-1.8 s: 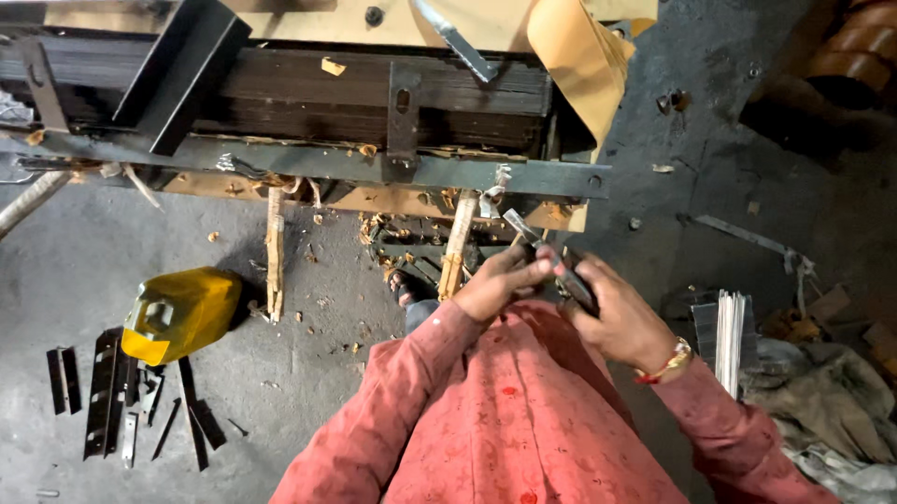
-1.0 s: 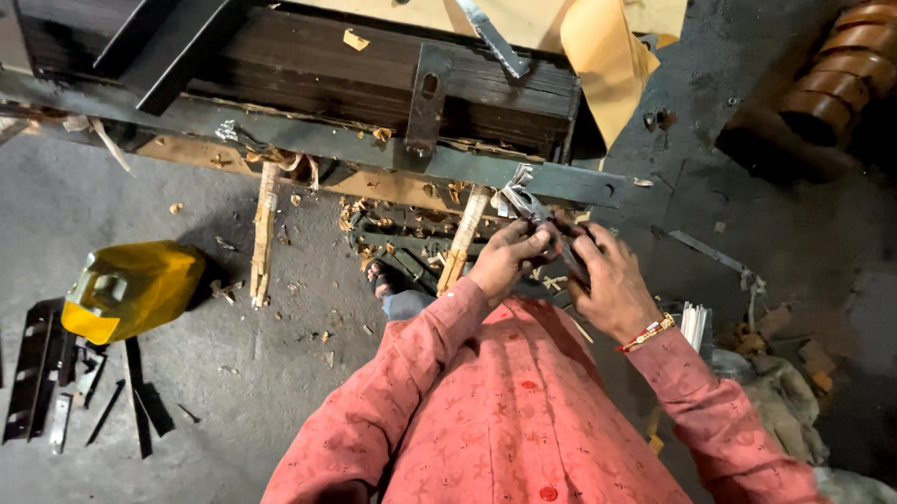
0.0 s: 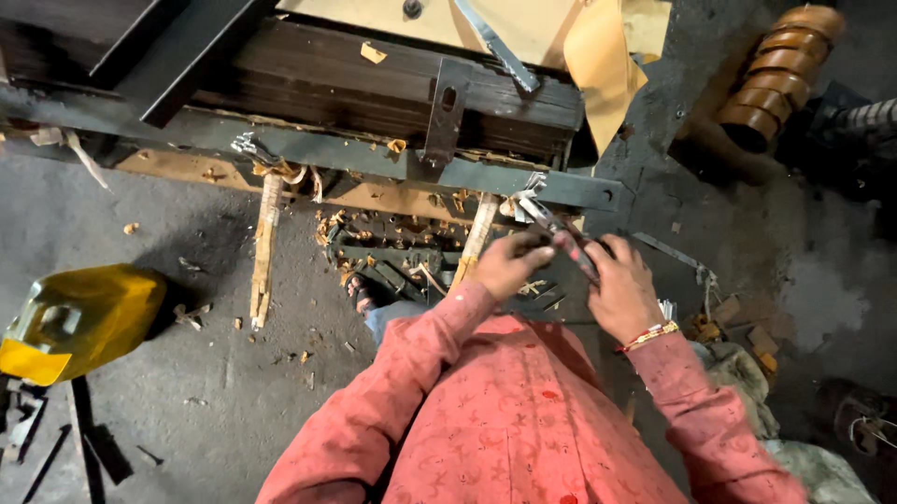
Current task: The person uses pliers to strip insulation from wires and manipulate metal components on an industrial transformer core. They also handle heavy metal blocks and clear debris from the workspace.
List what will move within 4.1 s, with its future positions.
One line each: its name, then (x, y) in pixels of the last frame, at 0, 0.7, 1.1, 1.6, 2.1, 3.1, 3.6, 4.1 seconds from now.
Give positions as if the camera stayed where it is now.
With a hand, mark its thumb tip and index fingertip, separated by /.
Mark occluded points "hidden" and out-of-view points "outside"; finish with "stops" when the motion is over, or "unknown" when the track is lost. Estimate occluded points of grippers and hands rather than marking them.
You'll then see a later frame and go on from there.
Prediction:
red and black handled pliers: (559, 235) (564, 224) (568, 215) (565, 200) (594, 242) (554, 262) (582, 243) (625, 231)
bundle of bare silver wire ends: (524, 196) (532, 193) (528, 190) (523, 190) (526, 191) (548, 181) (541, 172) (534, 177)
left hand: (549, 249)/(549, 239) (509, 215)/(518, 185) (510, 210)/(511, 185) (507, 214)/(508, 190) (511, 213)/(514, 187) (517, 219)/(530, 179) (518, 216)/(535, 179) (528, 209)/(531, 178)
right hand: (595, 283)/(587, 243) (596, 267)/(588, 241) (611, 249)/(596, 231) (624, 220)/(603, 203) (596, 288)/(594, 275) (555, 300)/(549, 283) (596, 291)/(578, 262) (642, 243)/(648, 243)

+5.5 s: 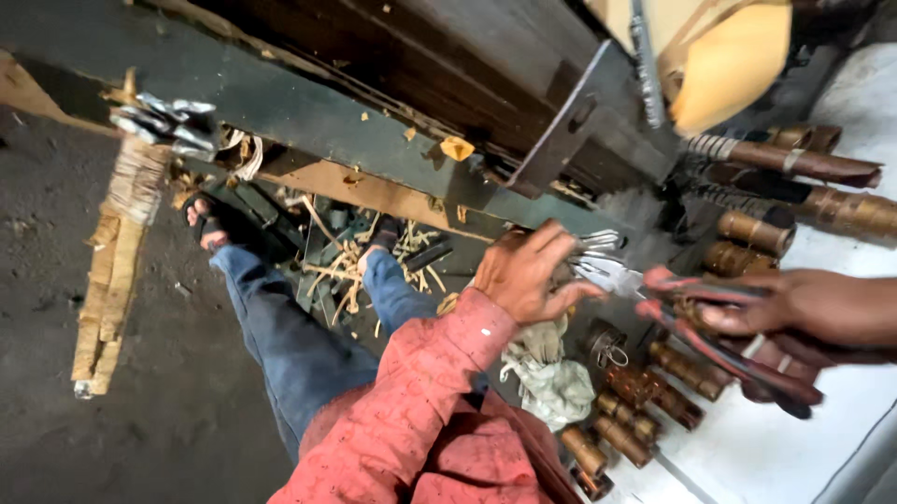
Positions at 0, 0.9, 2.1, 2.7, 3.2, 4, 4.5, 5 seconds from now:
red and black handled pliers: (673, 301) (624, 361) (646, 313) (581, 400) (566, 400) (584, 363) (525, 316) (519, 330)
left hand: (594, 293)/(575, 247) (571, 293)/(578, 249) (566, 275)/(570, 244) (583, 281)/(585, 262) (560, 271)/(561, 266) (525, 360)/(510, 325) (509, 330)/(501, 307) (523, 353)/(509, 331)
right hand: (701, 320)/(672, 302) (652, 419)/(623, 369) (728, 381)/(661, 324) (594, 479)/(582, 402) (566, 455)/(558, 427) (564, 410)/(578, 369) (532, 399)/(556, 331) (525, 393)/(528, 331)

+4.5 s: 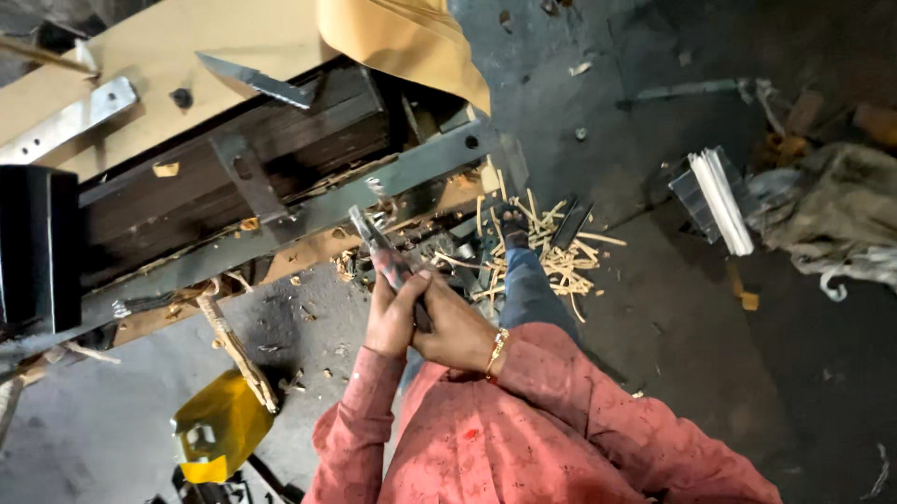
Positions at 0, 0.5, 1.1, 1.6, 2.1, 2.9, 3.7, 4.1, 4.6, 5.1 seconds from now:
red and black handled pliers: (388, 265) (402, 277) (444, 265) (440, 244) (469, 267) (466, 275) (470, 278) (469, 284) (451, 298) (436, 258)
bundle of bare silver wire ends: (376, 200) (376, 200) (376, 200) (376, 200) (376, 200) (370, 204) (367, 239) (371, 234) (361, 213) (361, 213)
left hand: (420, 278)/(412, 263) (434, 291)/(422, 279) (373, 248)/(348, 222) (371, 269)/(353, 209) (379, 253)/(350, 217) (377, 221)/(368, 218) (356, 293)/(342, 276) (361, 251)/(385, 252) (421, 287)/(438, 280) (414, 257)/(432, 260)
right hand: (406, 331)/(392, 265) (433, 326)/(412, 274) (443, 303)/(452, 267) (416, 299)/(420, 248) (463, 306)/(473, 263) (465, 314)/(475, 275) (472, 312)/(477, 274) (472, 314)/(482, 274) (472, 350)/(453, 310) (454, 257)/(449, 243)

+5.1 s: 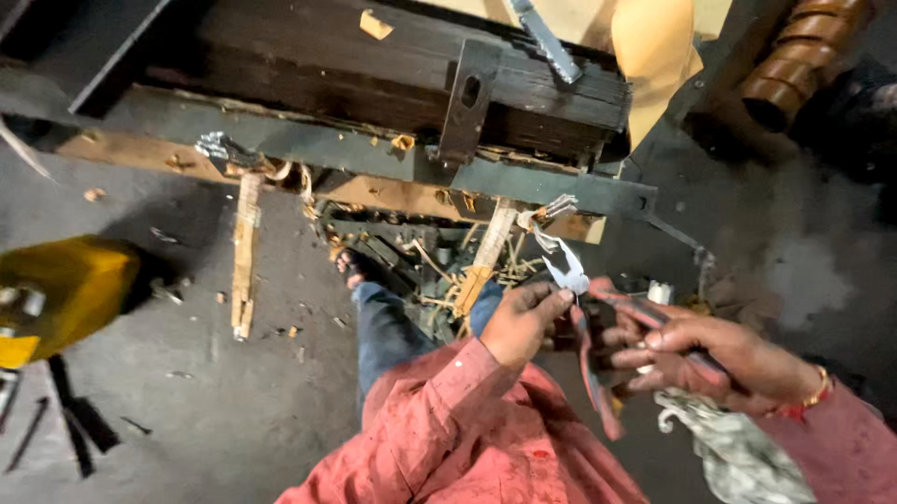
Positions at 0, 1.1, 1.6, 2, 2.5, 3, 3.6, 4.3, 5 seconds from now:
red and black handled pliers: (596, 311) (606, 295) (612, 310) (604, 310) (610, 309) (587, 296) (582, 288) (595, 330) (549, 321)
bundle of bare silver wire ends: (547, 223) (547, 225) (570, 221) (557, 231) (569, 233) (556, 226) stops
left hand: (565, 295)/(576, 305) (584, 276)/(602, 283) (611, 293)/(599, 277) (601, 280)/(592, 274) (604, 265)/(599, 253) (595, 262)/(607, 269) (597, 251)/(610, 264) (596, 313)/(573, 277) (552, 295)/(543, 281)
right hand: (658, 335)/(606, 302) (660, 325)/(605, 313) (661, 412)/(644, 342) (673, 348)/(630, 321) (684, 351)/(647, 340) (590, 321)/(561, 320) (609, 333)/(563, 319) (629, 411)/(600, 360) (566, 383)/(552, 301)

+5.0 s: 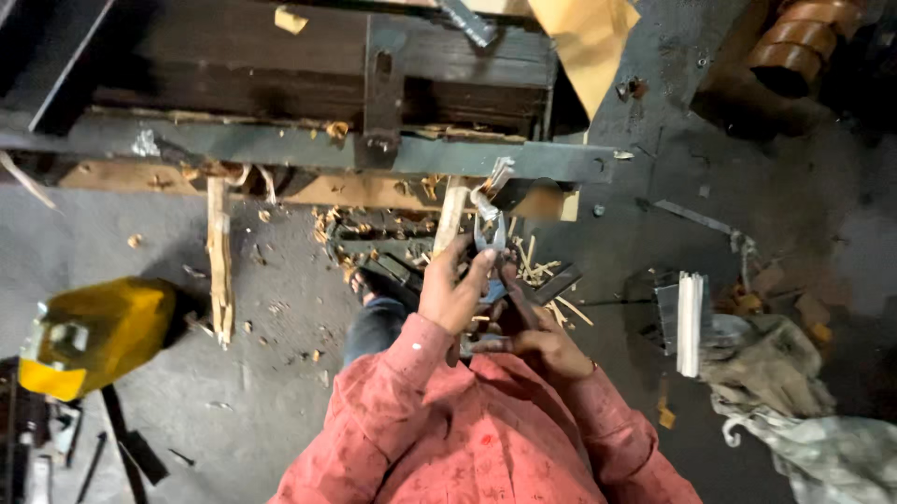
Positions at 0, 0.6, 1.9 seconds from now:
red and black handled pliers: (495, 284) (477, 268) (466, 298)
bundle of bare silver wire ends: (491, 189) (484, 193) (471, 211)
left hand: (492, 256)/(487, 245) (480, 273)/(481, 245) (466, 276)/(482, 289)
right hand: (515, 346)/(501, 265) (493, 323)/(483, 307) (495, 368)/(462, 325)

